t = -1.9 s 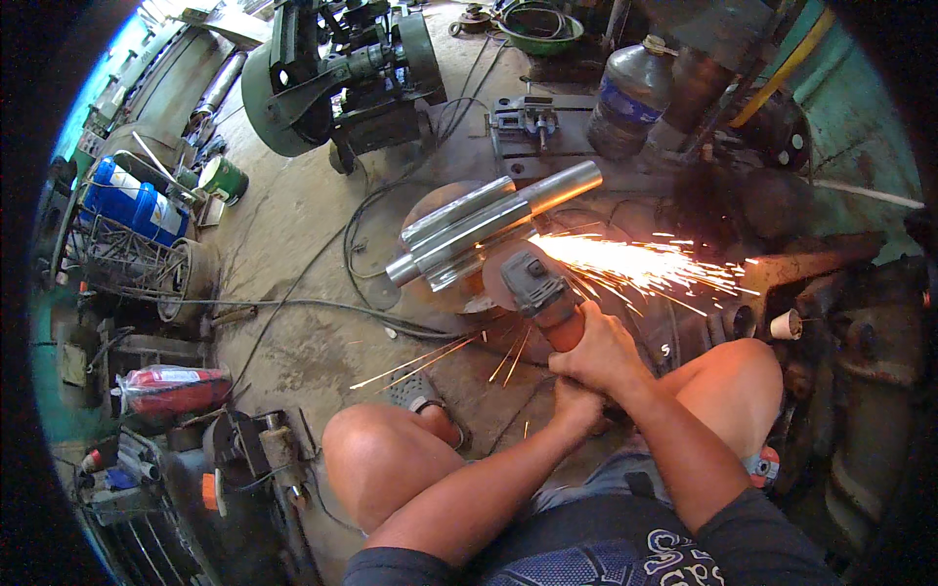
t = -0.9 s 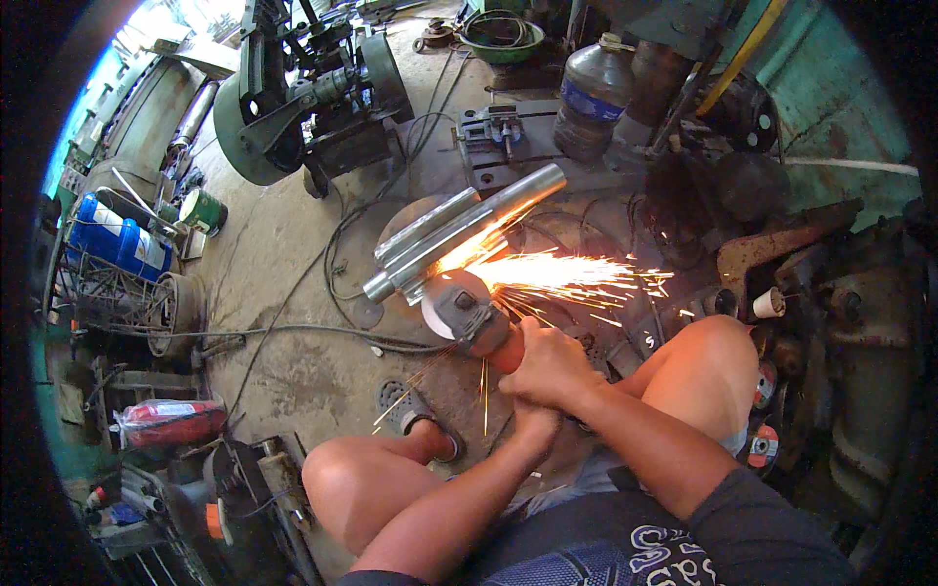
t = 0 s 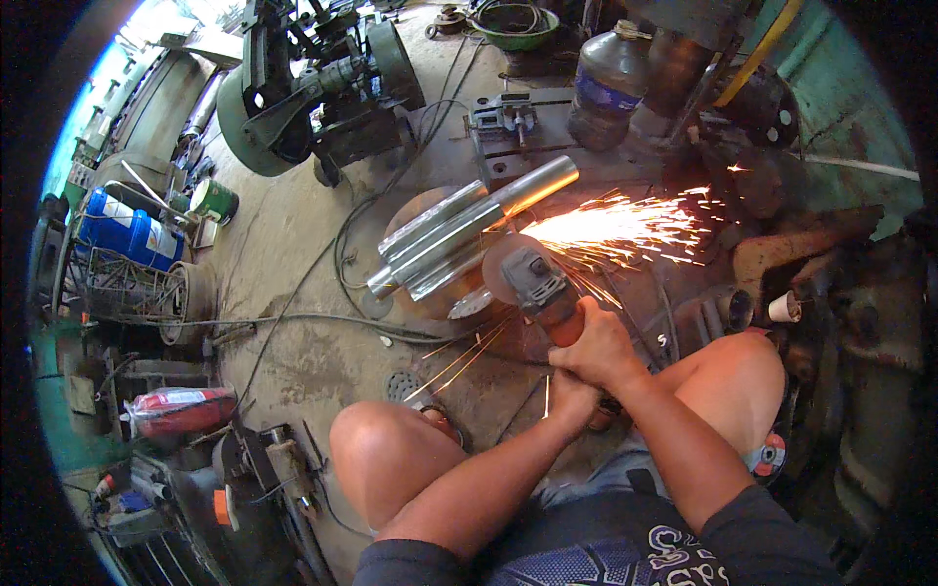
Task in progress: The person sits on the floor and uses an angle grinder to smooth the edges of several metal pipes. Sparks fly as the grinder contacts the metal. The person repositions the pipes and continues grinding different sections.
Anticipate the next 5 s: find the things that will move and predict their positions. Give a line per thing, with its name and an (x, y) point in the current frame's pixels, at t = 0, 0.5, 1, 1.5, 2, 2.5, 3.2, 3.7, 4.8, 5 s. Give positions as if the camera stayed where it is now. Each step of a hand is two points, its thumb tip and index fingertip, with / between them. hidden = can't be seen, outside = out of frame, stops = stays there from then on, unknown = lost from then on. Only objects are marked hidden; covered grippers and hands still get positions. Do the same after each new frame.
orange and grey angle grinder: (554, 311) (520, 326) (479, 347) (507, 330) (561, 302) (535, 321) (498, 334) (537, 317) (477, 343) (475, 344)
left hand: (608, 357)/(592, 347) (582, 365)/(565, 353) (558, 387)/(547, 371) (576, 369)/(566, 355) (612, 349)/(598, 342) (599, 354)/(587, 345) (571, 367)/(555, 360) (601, 352)/(589, 348) (561, 379)/(552, 369) (560, 385)/(550, 375)
right hand: (556, 350)/(576, 314) (525, 371)/(545, 329) (490, 391)/(510, 350) (521, 375)/(545, 334) (561, 346)/(583, 304) (536, 369)/(556, 325) (505, 386)/(524, 342) (541, 362)/(566, 321) (498, 389)/(516, 347) (495, 393)/(514, 349)

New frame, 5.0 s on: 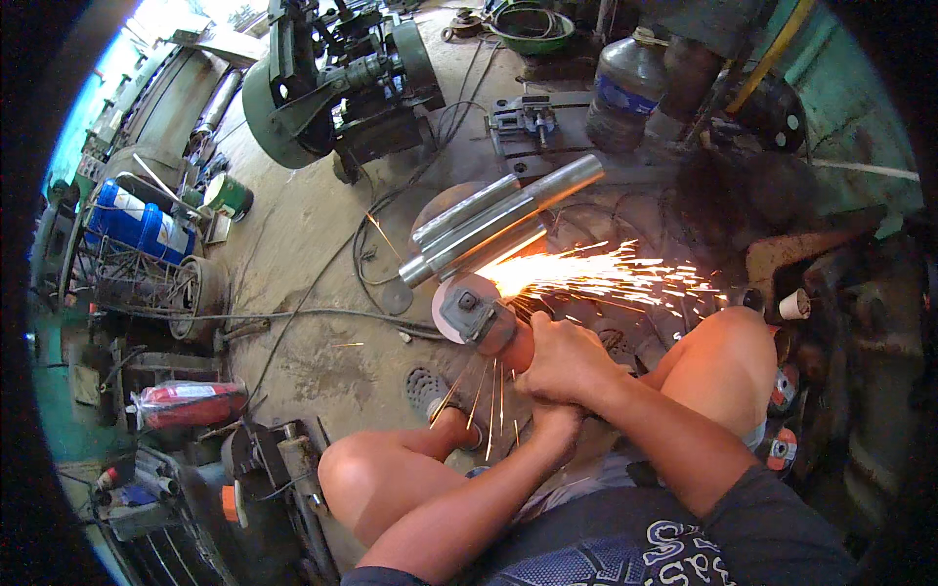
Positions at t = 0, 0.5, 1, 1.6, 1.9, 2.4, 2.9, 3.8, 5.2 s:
orange and grey angle grinder: (503, 335) (560, 307) (581, 299) (531, 322) (523, 326) (571, 298) (591, 284) (514, 332) (588, 290)
left hand: (585, 378)/(574, 368) (633, 354)/(618, 346) (645, 345)/(637, 343) (611, 359)/(596, 355) (607, 363)/(591, 358) (650, 362)/(633, 341) (664, 370)/(653, 354) (595, 367)/(575, 348) (648, 344)/(642, 349)
right hand: (526, 382)/(544, 339) (574, 349)/(594, 311) (588, 344)/(609, 306) (539, 373)/(561, 328) (532, 377)/(554, 331) (574, 345)/(597, 306) (590, 335)/(613, 300) (530, 380)/(552, 335) (597, 337)/(618, 302)

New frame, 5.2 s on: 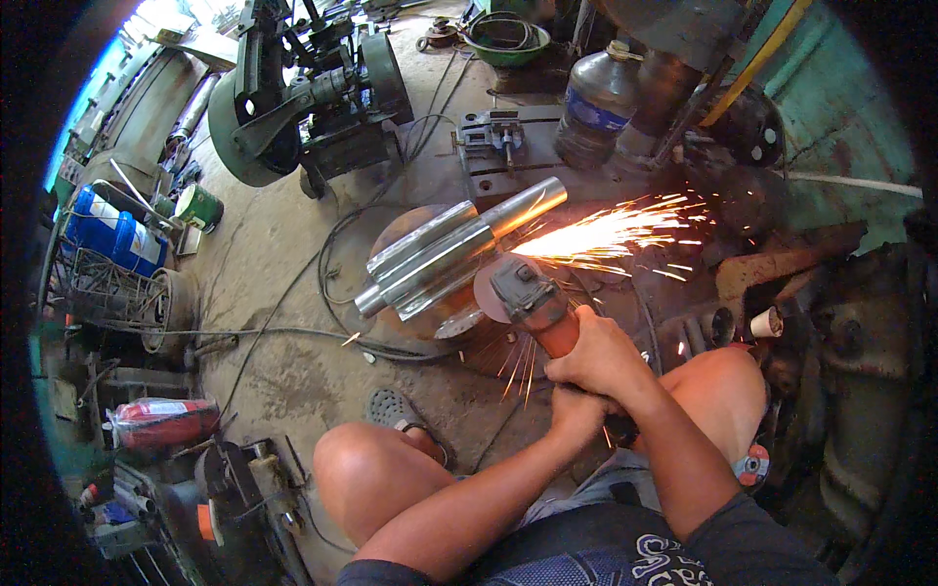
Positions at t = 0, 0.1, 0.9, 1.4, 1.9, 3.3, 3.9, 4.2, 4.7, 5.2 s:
orange and grey angle grinder: (548, 318) (544, 321) (468, 358) (483, 352) (544, 319) (491, 351) (529, 332) (511, 342) (463, 367) (479, 361)
left hand: (610, 372)/(604, 376) (607, 374)/(602, 377) (544, 396)/(533, 387) (558, 389)/(546, 380) (600, 366)/(585, 364) (554, 393)/(542, 381) (581, 380)/(564, 366) (564, 384)/(553, 373) (530, 405)/(521, 395) (541, 402)/(526, 387)
right hand: (555, 367)/(579, 330) (551, 368)/(574, 328) (487, 410)/(506, 367) (501, 401)/(524, 360) (546, 366)/(569, 327) (505, 398)/(529, 358) (531, 373)/(554, 336) (517, 385)/(540, 347) (475, 411)/(497, 372) (489, 407)/(514, 366)

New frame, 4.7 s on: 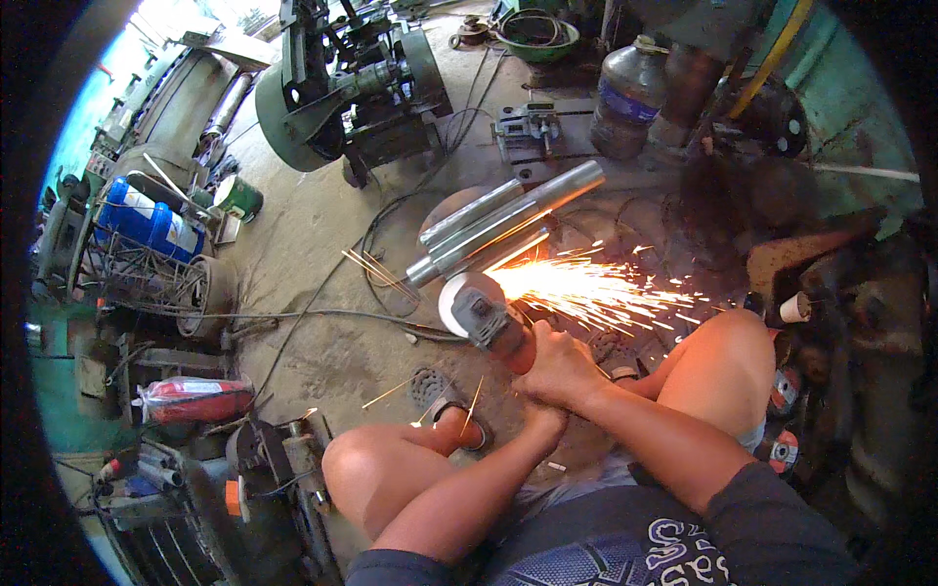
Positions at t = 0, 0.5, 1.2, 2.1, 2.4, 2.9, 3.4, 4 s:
orange and grey angle grinder: (507, 340) (522, 335) (569, 311) (533, 333) (511, 342) (529, 329) (574, 307) (559, 319)
left hand: (570, 380)/(560, 372) (580, 378)/(566, 364) (615, 359)/(601, 345) (597, 367)/(579, 346) (577, 381)/(565, 368) (588, 371)/(573, 355) (621, 355)/(603, 344) (616, 362)/(597, 349)
right hand: (519, 379)/(541, 343) (532, 377)/(556, 338) (574, 347)/(596, 315) (544, 371)/(564, 333) (523, 381)/(544, 344) (536, 370)/(558, 331) (575, 345)/(596, 309) (561, 360)/(582, 322)

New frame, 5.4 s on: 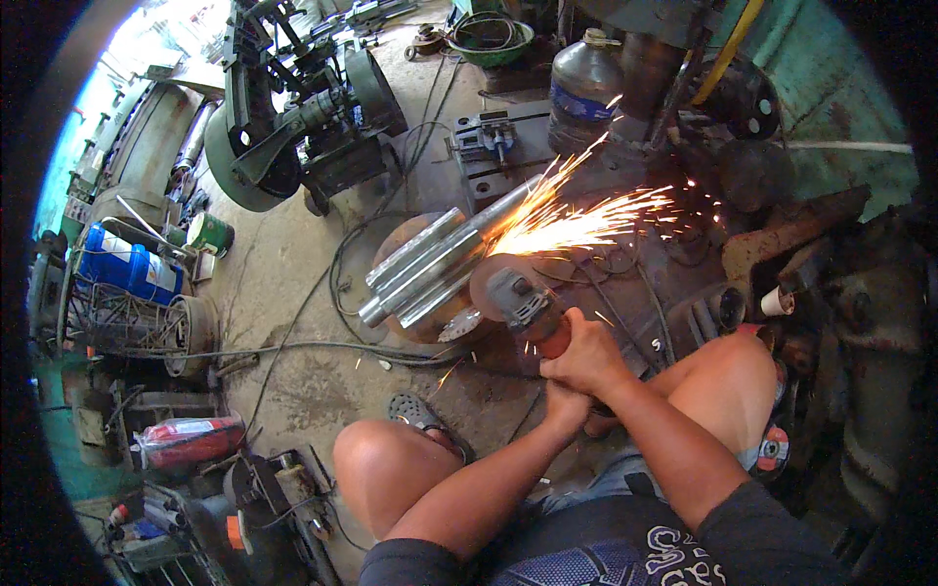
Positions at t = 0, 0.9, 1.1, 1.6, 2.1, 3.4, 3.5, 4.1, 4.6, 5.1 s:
orange and grey angle grinder: (542, 324) (501, 347) (485, 357) (490, 352) (548, 314) (515, 336) (524, 332) (556, 312) (514, 340) (471, 368)
left hand: (597, 365)/(580, 352) (568, 381)/(554, 370) (556, 387)/(544, 378) (561, 385)/(550, 375) (606, 363)/(592, 362) (590, 380)/(580, 373) (598, 375)/(589, 371) (620, 358)/(607, 354) (593, 371)/(582, 361) (563, 396)/(542, 382)
right hand: (545, 363)/(565, 327) (513, 391)/(529, 349) (493, 401)/(512, 359) (501, 397)/(521, 355) (549, 360)/(570, 320) (516, 387)/(539, 344) (529, 381)/(550, 339) (561, 359)/(581, 320) (524, 383)/(544, 343) (487, 410)/(504, 367)

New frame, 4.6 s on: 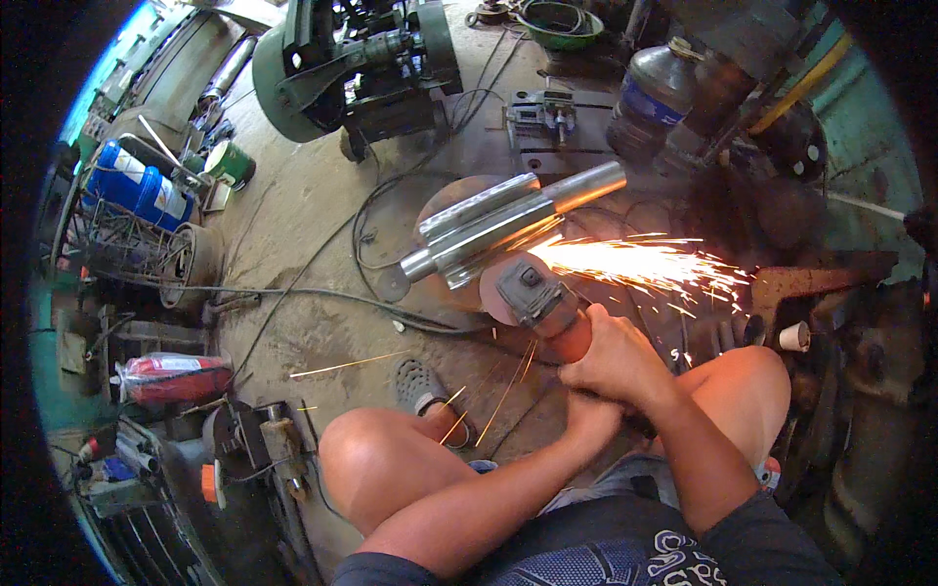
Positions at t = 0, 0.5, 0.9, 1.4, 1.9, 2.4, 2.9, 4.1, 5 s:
orange and grey angle grinder: (560, 322) (508, 344) (544, 323) (596, 301) (585, 307) (520, 335) (542, 325) (506, 338) (651, 292)
left hand: (632, 368)/(619, 356) (595, 389)/(574, 371) (625, 382)/(606, 363) (658, 374)/(644, 360) (653, 373)/(638, 367) (599, 380)/(580, 361) (610, 375)/(594, 368) (565, 394)/(554, 382) (541, 372)/(518, 298)
right hand: (569, 369)/(592, 331) (527, 392)/(549, 349) (555, 376)/(589, 335) (597, 352)/(627, 317) (590, 358)/(618, 322) (537, 384)/(561, 343) (556, 376)/(582, 337) (534, 387)/(557, 345) (632, 294)/(639, 291)

